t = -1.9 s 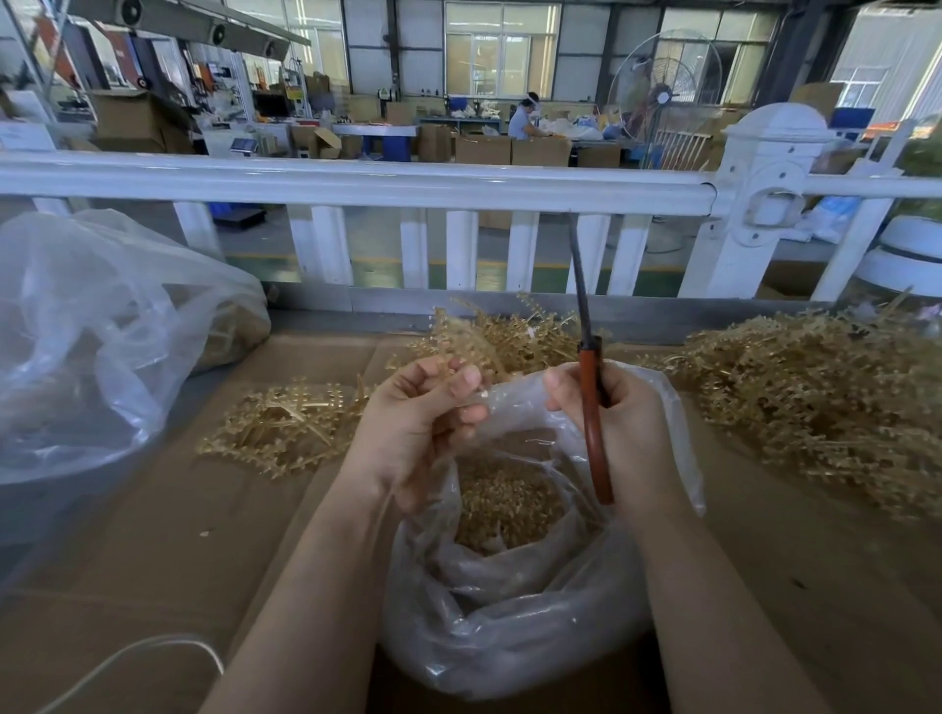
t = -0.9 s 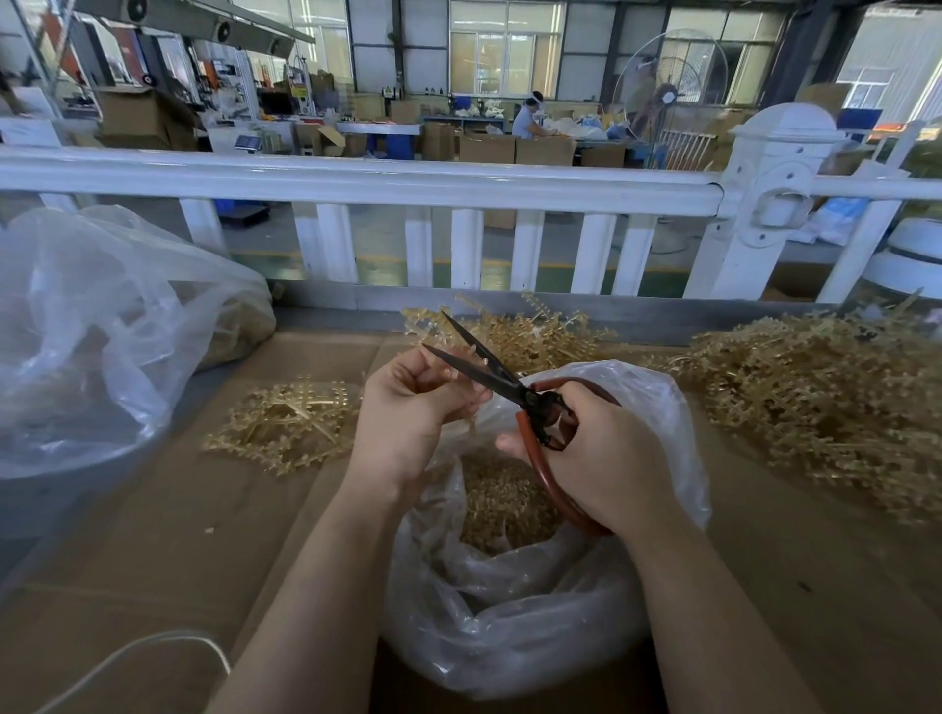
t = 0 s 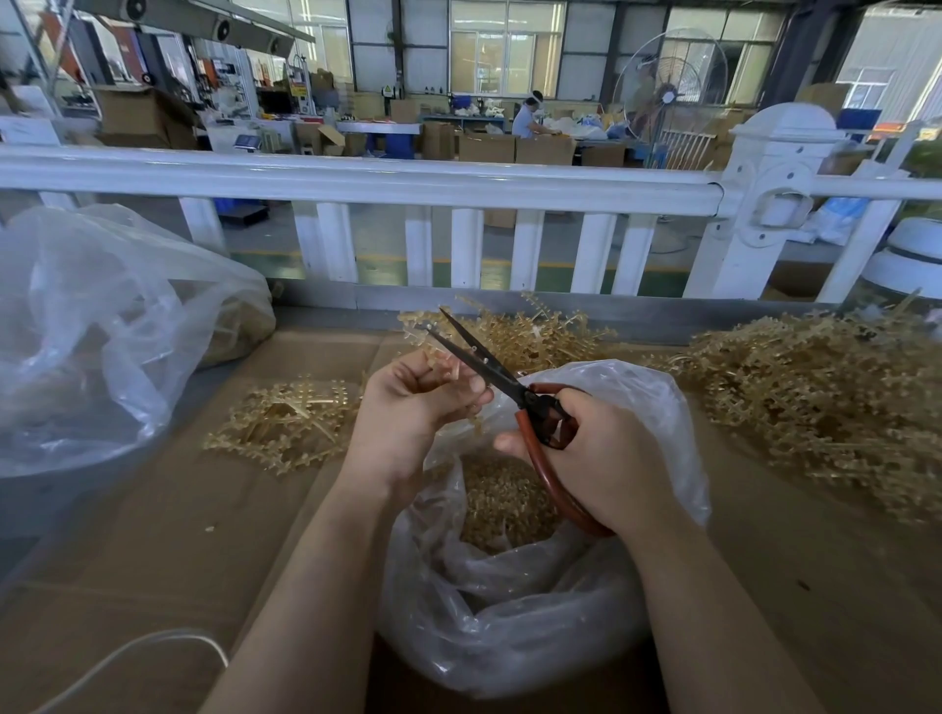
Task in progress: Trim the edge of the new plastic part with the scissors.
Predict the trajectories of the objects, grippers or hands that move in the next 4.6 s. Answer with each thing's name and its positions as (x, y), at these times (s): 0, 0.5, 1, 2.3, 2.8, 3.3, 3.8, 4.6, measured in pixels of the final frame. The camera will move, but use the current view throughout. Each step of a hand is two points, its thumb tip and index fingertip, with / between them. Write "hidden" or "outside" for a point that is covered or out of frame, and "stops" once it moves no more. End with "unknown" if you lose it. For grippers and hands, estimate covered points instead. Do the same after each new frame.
red-handled scissors: (530, 400) (532, 397) (533, 396) (565, 369) (571, 366) (520, 405) (531, 405) (531, 402)
gold plastic sprig: (453, 368) (457, 374) (461, 378) (513, 414) (511, 410) (460, 407) (463, 397) (469, 386)
left hand: (486, 391)/(482, 377) (469, 376)/(479, 374) (476, 380)/(483, 381) (530, 458)/(528, 426) (516, 415)/(513, 398) (472, 402)/(467, 381) (491, 396)/(482, 383) (475, 381)/(467, 360)
right hand: (493, 437)/(517, 399) (498, 430)/(528, 405) (504, 427)/(533, 405) (531, 401)/(542, 394) (531, 379)/(550, 388) (484, 449)/(511, 413) (496, 437)/(522, 413) (494, 447)/(534, 426)

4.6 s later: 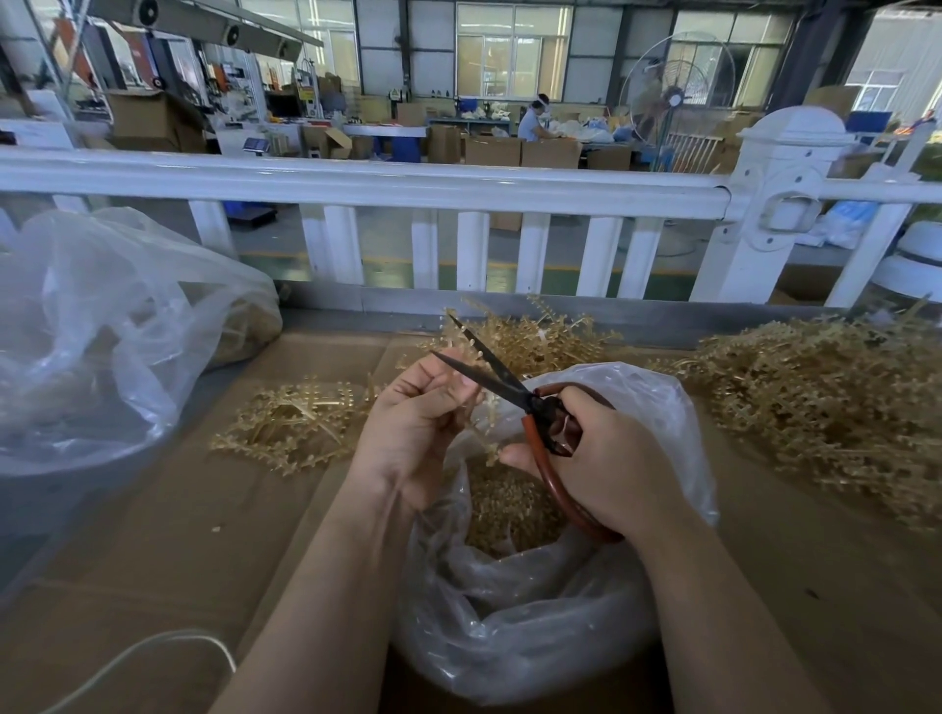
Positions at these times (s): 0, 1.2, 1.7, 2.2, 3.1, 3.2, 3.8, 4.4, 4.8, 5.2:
left hand: (481, 385)/(474, 365) (484, 382)/(478, 365) (476, 380)/(482, 376) (497, 383)/(496, 372) (493, 381)/(501, 378) (493, 381)/(501, 379) (474, 371)/(484, 378) (473, 382)/(486, 372) (475, 374)/(489, 364) (468, 367)/(482, 368)
right hand: (499, 451)/(540, 431) (500, 440)/(524, 407) (501, 441)/(529, 414) (505, 437)/(534, 426) (504, 436)/(531, 403) (502, 438)/(528, 401) (505, 441)/(527, 412) (504, 447)/(521, 412) (500, 451)/(523, 421) (503, 449)/(520, 409)

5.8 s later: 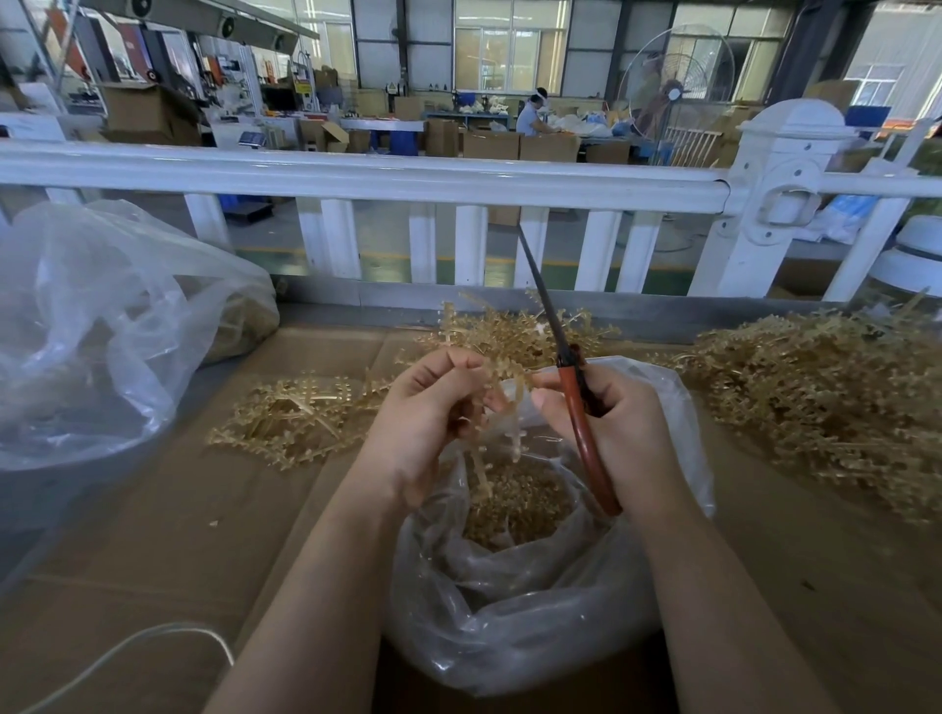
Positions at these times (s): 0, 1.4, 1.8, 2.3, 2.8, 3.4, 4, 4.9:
red-handled scissors: (570, 365) (638, 341) (628, 340) (532, 389) stops
gold plastic sprig: (497, 400) (555, 382) (482, 340) (446, 323) (428, 321) (428, 328) (454, 329) (454, 330)
left hand: (481, 380)/(491, 378) (537, 435)/(541, 412) (490, 365)/(488, 344) (473, 363)/(462, 334) (472, 364)/(455, 342) (468, 360)/(453, 351) (469, 370)/(473, 371) (478, 367)/(480, 359)
right hand: (527, 395)/(531, 384) (590, 360)/(572, 385) (584, 355)/(579, 365) (504, 432)/(523, 399) (498, 426)/(528, 400) (499, 428)/(529, 410) (506, 422)/(545, 404) (502, 424)/(535, 411)

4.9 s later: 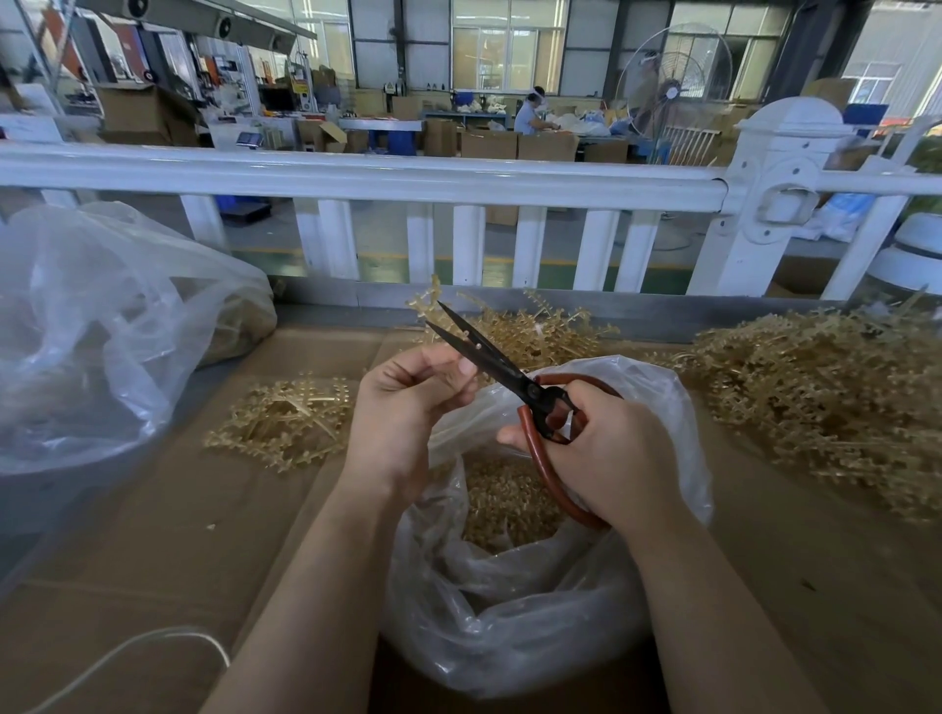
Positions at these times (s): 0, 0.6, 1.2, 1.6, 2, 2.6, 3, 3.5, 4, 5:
gold plastic sprig: (450, 331) (447, 340) (456, 349) (451, 346) (452, 338) (454, 340) (459, 343) (464, 355) (465, 357) (477, 365)
left hand: (475, 369)/(477, 361) (477, 387)/(477, 385) (479, 378)/(481, 374) (456, 357)/(469, 362) (458, 358)/(469, 363) (458, 361)/(471, 371) (468, 365)/(475, 370) (466, 366)/(476, 356) (464, 365)/(471, 360) (477, 373)/(484, 382)

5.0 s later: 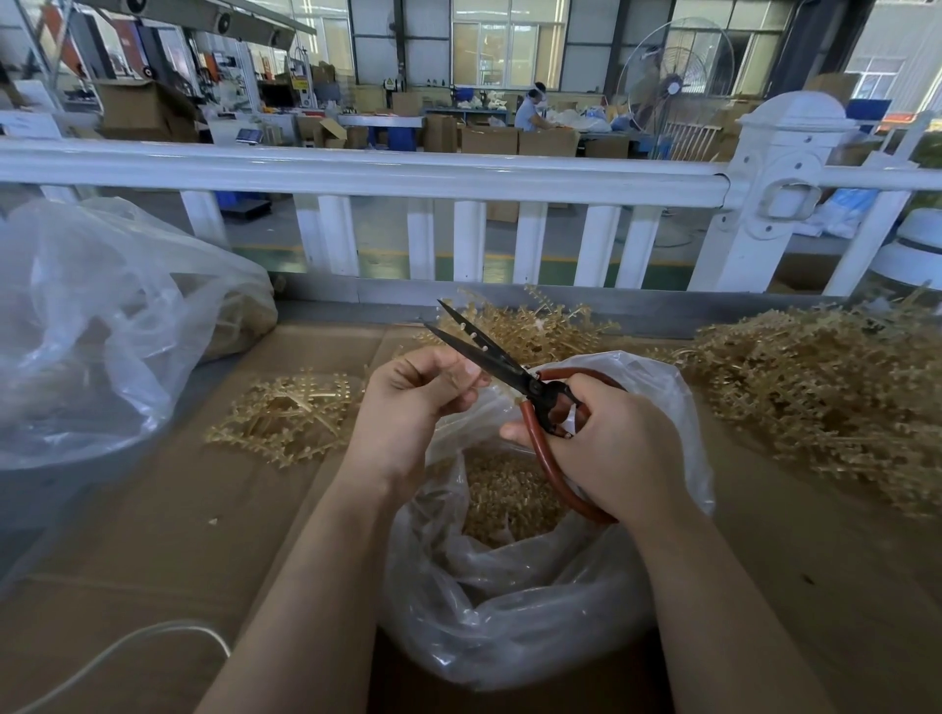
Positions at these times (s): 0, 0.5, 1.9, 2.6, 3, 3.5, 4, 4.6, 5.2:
red-handled scissors: (534, 389) (529, 395) (535, 388) (532, 389) (531, 389) (541, 385) (559, 369) (558, 366) (567, 376)
gold plastic sprig: (477, 361) (469, 361) (477, 370) (473, 370) (469, 372) (474, 371) (424, 384) (433, 372) (298, 382)
left hand: (476, 369)/(483, 378) (455, 358)/(468, 363) (480, 373)/(493, 375) (480, 372)/(488, 373) (482, 361)/(501, 357) (457, 364)/(475, 359) (409, 363)/(417, 366) (409, 363)/(418, 360) (278, 367)/(287, 368)
right hand: (506, 419)/(538, 412) (500, 426)/(527, 413) (500, 425)/(528, 393) (503, 419)/(524, 391) (495, 422)/(524, 398) (505, 414)/(533, 410) (511, 405)/(542, 392) (527, 404)/(542, 386) (554, 385)/(564, 392)

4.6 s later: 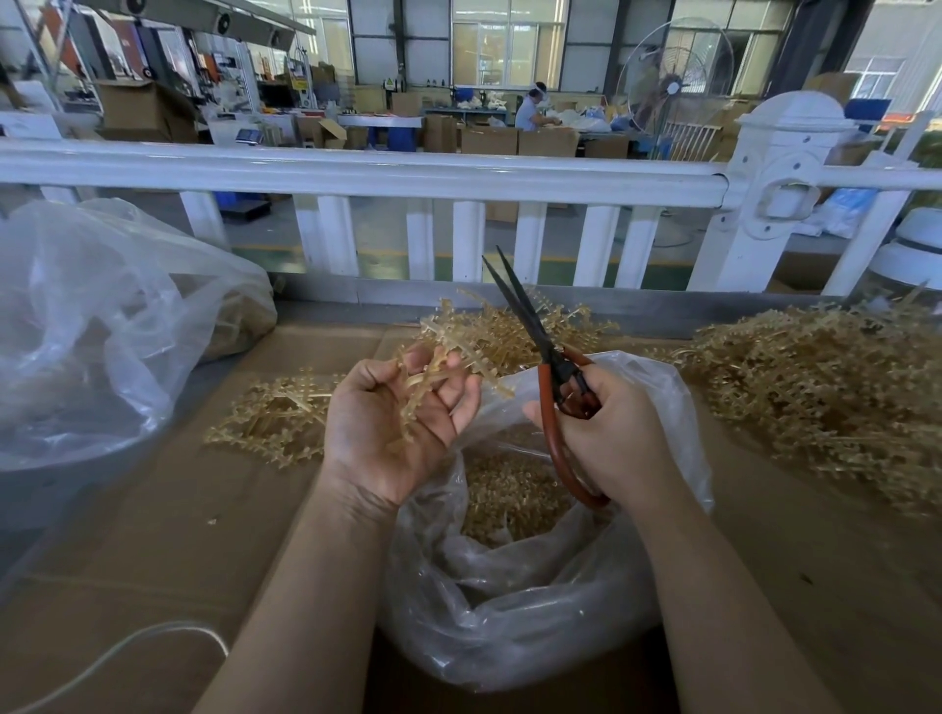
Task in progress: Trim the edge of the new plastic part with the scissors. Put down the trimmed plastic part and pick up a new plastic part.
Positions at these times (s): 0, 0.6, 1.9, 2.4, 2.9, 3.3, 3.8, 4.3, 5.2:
red-handled scissors: (558, 367) (566, 376) (596, 352) (597, 355) (683, 333) (647, 333) (594, 352) (593, 352) (586, 342)
gold plastic sprig: (433, 372) (299, 383) (309, 423) stops
gold plastic sprig: hidden hidden (541, 389) (562, 389) (613, 338) (560, 335) (479, 342) (482, 366) (450, 368)
left hand: (410, 363)/(418, 360) (278, 367)/(287, 369) (510, 398)/(546, 404) (485, 384)/(491, 352) (463, 374)/(441, 379) (524, 361)/(542, 393) (495, 354)/(502, 363) (504, 380)/(505, 387) (520, 385)/(517, 381)
right hand: (526, 404)/(542, 386) (554, 385)/(564, 392) (569, 360)/(553, 390) (556, 392)/(553, 386) (623, 360)/(613, 356) (589, 365)/(575, 350) (549, 394)/(538, 386) (551, 379)/(545, 383) (540, 373)/(540, 375)

